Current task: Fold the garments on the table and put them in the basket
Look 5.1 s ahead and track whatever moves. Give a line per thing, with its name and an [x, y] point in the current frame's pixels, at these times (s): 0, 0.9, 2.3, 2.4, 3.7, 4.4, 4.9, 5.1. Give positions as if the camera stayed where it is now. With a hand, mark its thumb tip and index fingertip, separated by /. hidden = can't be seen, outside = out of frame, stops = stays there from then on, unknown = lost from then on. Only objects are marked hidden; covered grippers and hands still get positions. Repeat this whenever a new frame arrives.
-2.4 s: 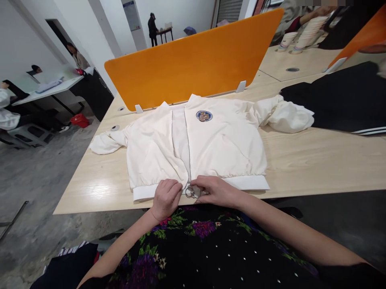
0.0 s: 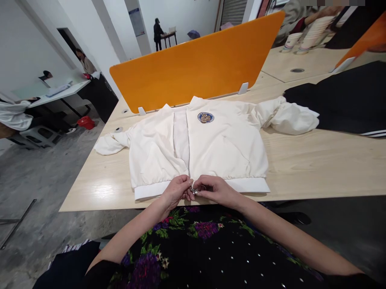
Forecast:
left hand: [196, 179]/[193, 186] [190, 193]/[187, 194] [187, 185]/[176, 184] [187, 186]/[176, 185] [183, 187]/[184, 188] [189, 196]/[185, 184] [190, 181]/[184, 175] [192, 182]/[186, 180]
right hand: [197, 193]/[195, 192] [201, 191]/[200, 194] [195, 188]/[196, 193] [196, 187]/[197, 192] [195, 178]/[195, 181] [200, 176]/[200, 180] [196, 185]/[199, 190] [197, 184]/[200, 188]

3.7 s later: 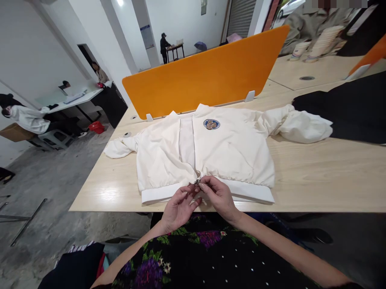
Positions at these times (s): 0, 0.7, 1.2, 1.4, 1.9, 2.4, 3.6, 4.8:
left hand: [189, 192]/[190, 193] [194, 201]/[191, 189] [196, 186]/[189, 180] [198, 187]/[191, 185] [197, 187]/[189, 183] [195, 186]/[186, 184] [194, 183]/[185, 185] [193, 183]/[185, 184]
right hand: [201, 183]/[201, 186] [206, 182]/[206, 185] [202, 191]/[205, 196] [203, 190]/[206, 194] [200, 189]/[204, 193] [202, 186]/[205, 190] [201, 185]/[202, 188] [199, 184]/[201, 188]

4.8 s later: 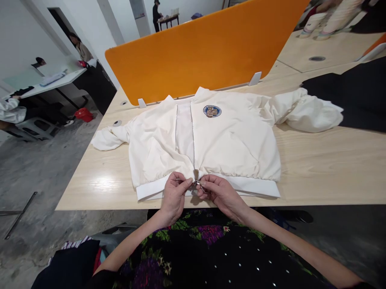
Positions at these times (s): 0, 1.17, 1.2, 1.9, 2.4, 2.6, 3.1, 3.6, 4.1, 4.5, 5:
left hand: [192, 180]/[183, 180] [193, 184]/[188, 186] [193, 184]/[188, 186] [195, 194]/[196, 196] [196, 182]/[197, 195] [195, 182]/[196, 193] [193, 182]/[193, 194] [195, 182]/[193, 192] [197, 185]/[194, 198] stops
right hand: [199, 181]/[201, 185] [197, 184]/[201, 187] [197, 184]/[201, 188] [199, 182]/[201, 186] [195, 184]/[199, 188] [196, 187]/[195, 185] [198, 188]/[193, 186] [199, 190]/[193, 189] [197, 188]/[197, 193] [199, 191]/[199, 190] [197, 185]/[193, 182]

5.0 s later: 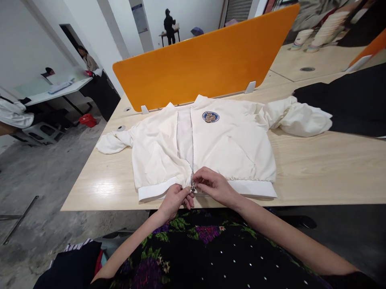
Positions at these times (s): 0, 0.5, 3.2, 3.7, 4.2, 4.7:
cream zip-up jacket with round badge: [198, 146] [198, 147] [189, 157] [190, 159] stops
left hand: [194, 186]/[193, 198] [195, 188]/[194, 200] [152, 177]/[151, 164] [164, 179]/[166, 172] [184, 141]/[183, 135] [163, 120]/[162, 117]
right hand: [197, 185]/[193, 182] [198, 184]/[194, 189] [279, 166]/[277, 161] [262, 168]/[254, 170] [230, 123]/[229, 122] [217, 120]/[219, 116]

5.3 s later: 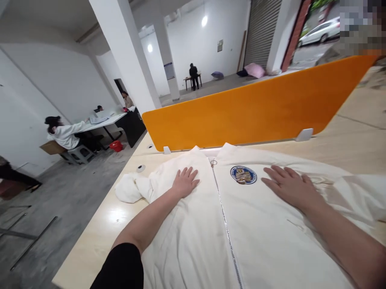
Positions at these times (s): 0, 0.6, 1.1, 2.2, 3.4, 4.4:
cream zip-up jacket with round badge: [226, 215] [225, 216] [225, 218] [221, 212] [222, 206] [223, 213]
left hand: [198, 179]/[196, 170] [132, 176]/[132, 177] [130, 185]/[127, 176] [210, 185]/[206, 172] stops
right hand: [264, 178]/[264, 169] [264, 177]/[264, 170] [264, 177]/[264, 169] [287, 178]/[279, 168] [374, 159]/[375, 164] outside

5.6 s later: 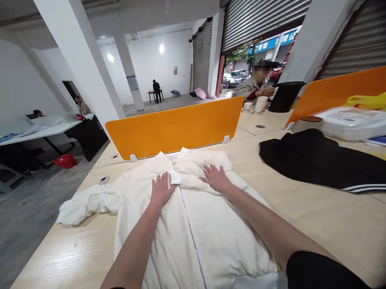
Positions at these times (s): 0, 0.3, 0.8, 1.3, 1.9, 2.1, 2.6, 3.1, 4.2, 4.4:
left hand: [174, 185]/[168, 173] [175, 183]/[178, 177] [172, 185]/[175, 179] [182, 188]/[183, 178] [168, 185]/[176, 177] [168, 192]/[175, 183] [105, 210]/[105, 212] [97, 183]/[94, 182] [148, 182]/[144, 176] [147, 181]/[143, 175]
right hand: [200, 174]/[199, 169] [201, 178]/[200, 170] [202, 171]/[200, 164] [191, 185]/[189, 174] [188, 175]/[187, 168] [182, 182]/[182, 172] [178, 195]/[173, 185] [179, 193]/[174, 183] [195, 173]/[190, 173] [199, 176]/[197, 178]

